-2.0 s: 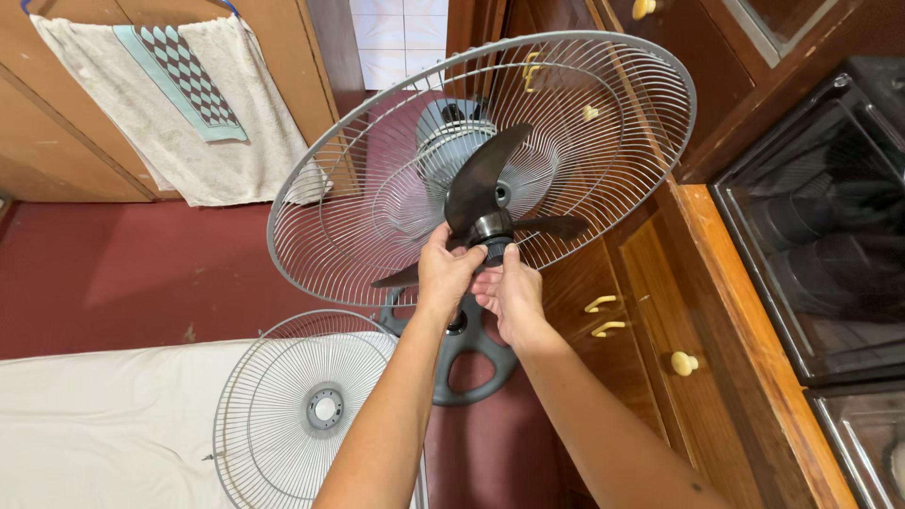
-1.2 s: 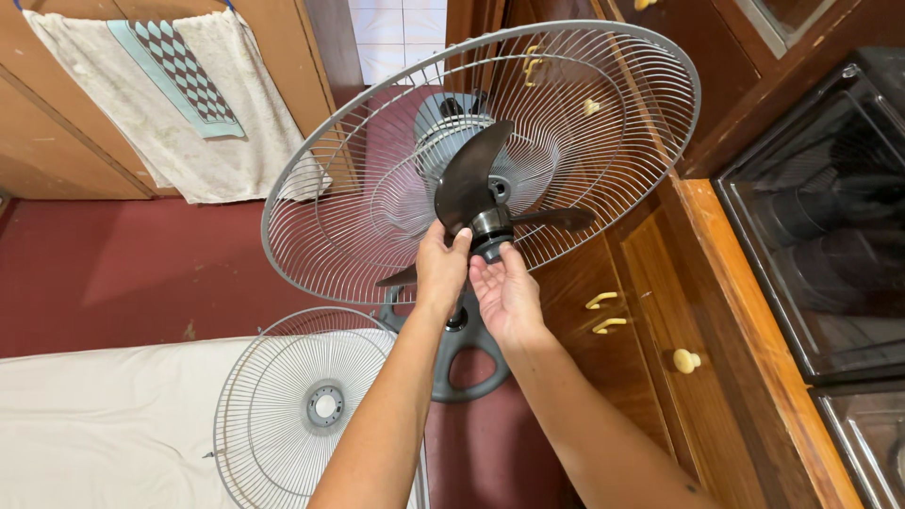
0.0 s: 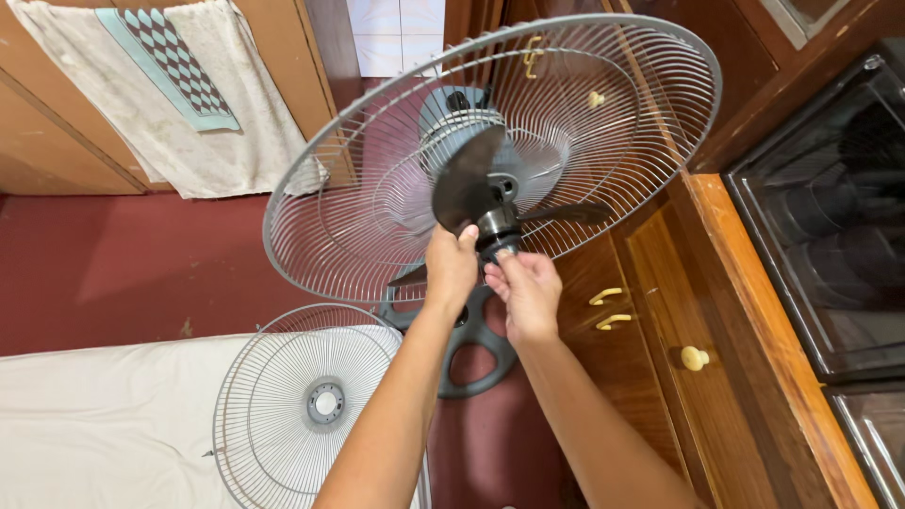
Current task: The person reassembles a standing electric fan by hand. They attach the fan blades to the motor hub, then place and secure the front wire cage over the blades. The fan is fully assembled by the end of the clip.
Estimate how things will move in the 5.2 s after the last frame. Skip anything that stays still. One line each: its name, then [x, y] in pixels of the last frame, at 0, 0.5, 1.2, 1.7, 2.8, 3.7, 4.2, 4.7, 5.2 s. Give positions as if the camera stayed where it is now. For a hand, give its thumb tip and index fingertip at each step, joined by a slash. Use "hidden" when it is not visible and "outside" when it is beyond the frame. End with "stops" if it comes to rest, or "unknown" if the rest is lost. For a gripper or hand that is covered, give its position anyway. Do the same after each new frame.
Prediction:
dark gray blade lock cap: [502, 247] [514, 280] [504, 250] stops
left hand: [473, 229]/[468, 221] [479, 224]/[467, 204] [477, 225]/[466, 203] [479, 225]/[466, 205] [478, 224]/[466, 201] [495, 231]/[471, 205] [492, 232]/[476, 213] [488, 227]/[476, 211] [480, 227]/[473, 221]
right hand: [506, 254]/[511, 257] [528, 279]/[529, 279] [491, 259]/[519, 248] [494, 254]/[518, 252] [503, 249]/[521, 245] [518, 241]/[509, 256] [490, 252]/[517, 240] [504, 251]/[518, 249] [492, 257]/[515, 244]

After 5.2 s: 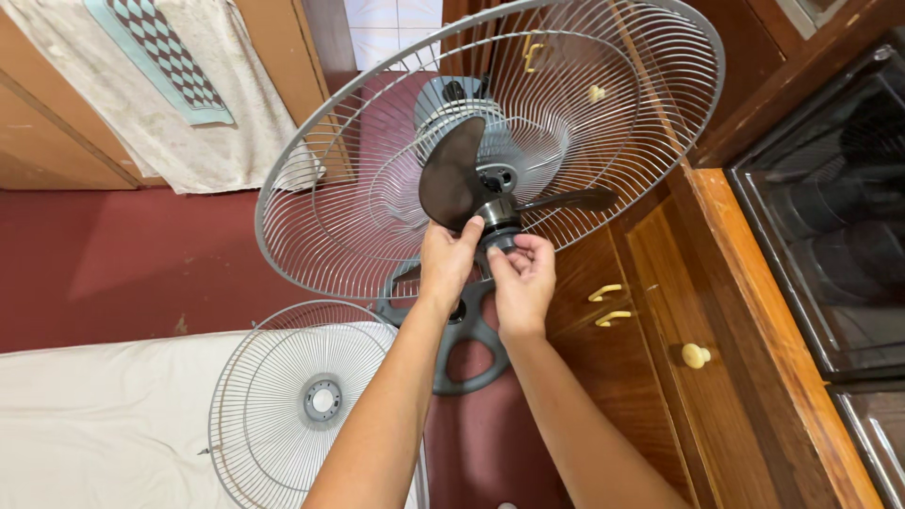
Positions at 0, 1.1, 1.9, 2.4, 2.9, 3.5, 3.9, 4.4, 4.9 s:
right hand: [490, 249]/[514, 236] [524, 233]/[488, 259] [526, 231]/[490, 258] [524, 234]/[490, 257] [493, 239]/[498, 246] [501, 238]/[510, 241] [491, 243]/[513, 242] [492, 239]/[517, 237] [487, 247]/[509, 251]

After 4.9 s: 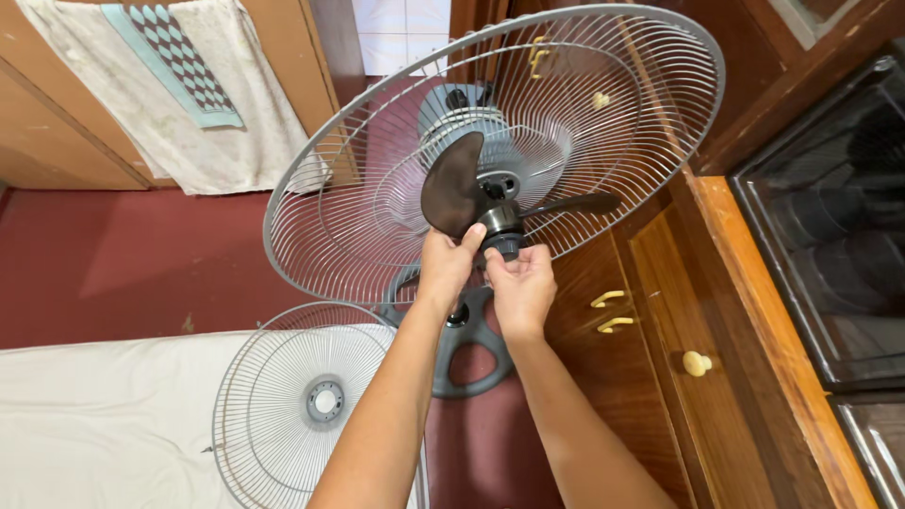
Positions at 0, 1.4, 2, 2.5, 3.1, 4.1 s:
right hand: [488, 252]/[510, 257] [506, 232]/[504, 239] [518, 239]/[494, 266] [522, 221]/[484, 249] [485, 257]/[521, 235] [532, 234]/[493, 244]

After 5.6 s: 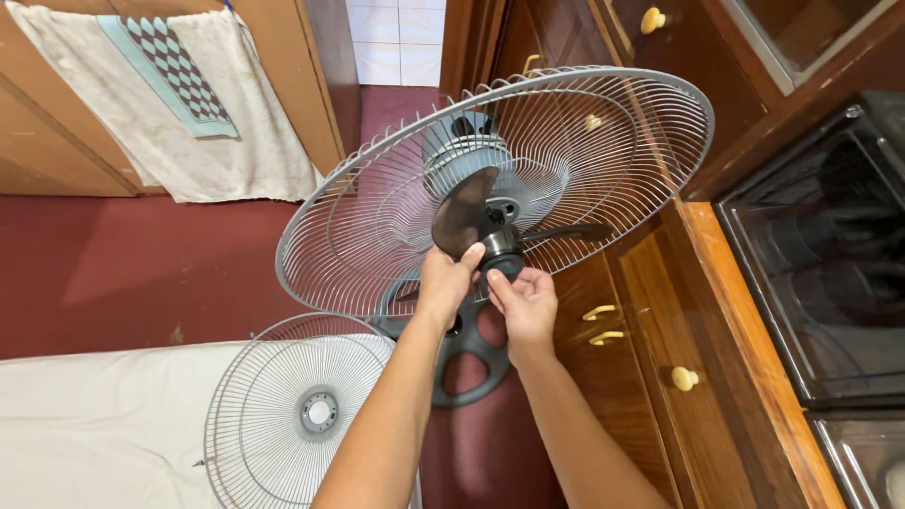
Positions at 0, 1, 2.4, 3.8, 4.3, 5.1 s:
dark gray blade lock cap: [503, 267] [508, 288] [510, 266] [503, 266] stops
left hand: [480, 246]/[477, 243] [496, 258]/[485, 241] [496, 254]/[487, 240] [498, 274]/[481, 241] [476, 272]/[468, 237] [472, 250]/[484, 271]
right hand: [493, 274]/[513, 268] [498, 303]/[527, 275] [495, 274]/[518, 258] [503, 266]/[499, 271] [519, 265]/[495, 274] [519, 263]/[489, 285]

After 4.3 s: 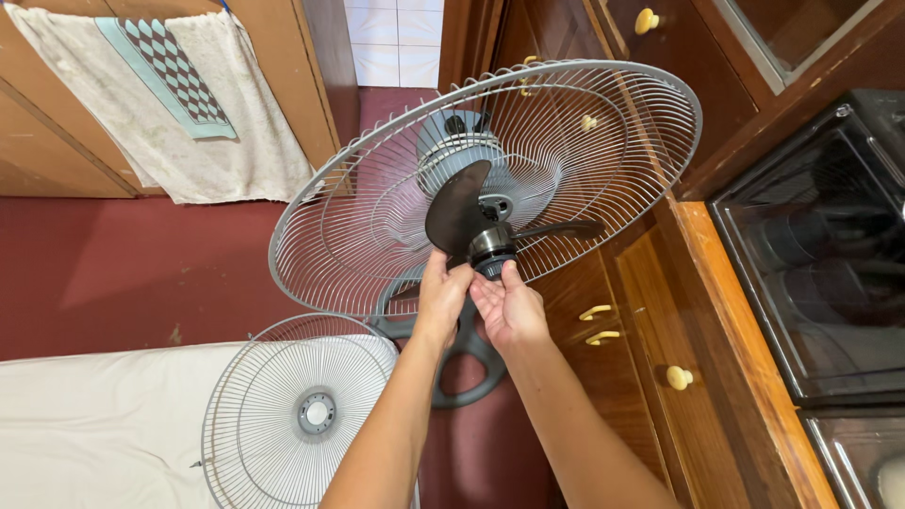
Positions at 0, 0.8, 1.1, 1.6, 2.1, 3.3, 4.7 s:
left hand: [470, 271]/[462, 236] [467, 249]/[478, 269] [466, 255]/[478, 268] [466, 255]/[473, 272] [463, 257]/[475, 267] stops
right hand: [513, 264]/[490, 273] [514, 262]/[483, 283] [510, 264]/[504, 276] [494, 272]/[496, 278] [484, 278]/[508, 269] [491, 288]/[506, 283] [517, 263]/[493, 279]

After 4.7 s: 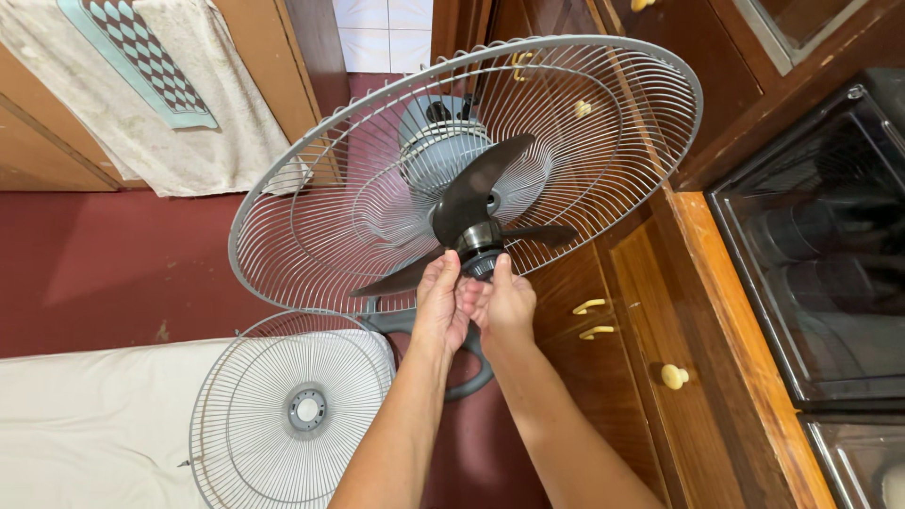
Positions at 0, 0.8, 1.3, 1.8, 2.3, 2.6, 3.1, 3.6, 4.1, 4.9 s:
left hand: [449, 251]/[457, 256] [449, 248]/[454, 257] [450, 246]/[457, 252] [450, 247]/[453, 251] [451, 251]/[456, 256] [450, 250]/[455, 251] [448, 250]/[454, 254] [446, 246]/[442, 252] [461, 237]/[457, 222] [463, 240]/[457, 224]
right hand: [506, 254]/[482, 272] [504, 260]/[470, 287] [479, 262]/[487, 269] [467, 274]/[496, 261] [481, 261]/[499, 259] [474, 274]/[490, 263] [486, 261]/[490, 267] [481, 259]/[495, 263] [478, 261]/[493, 260] [475, 261]/[499, 255]

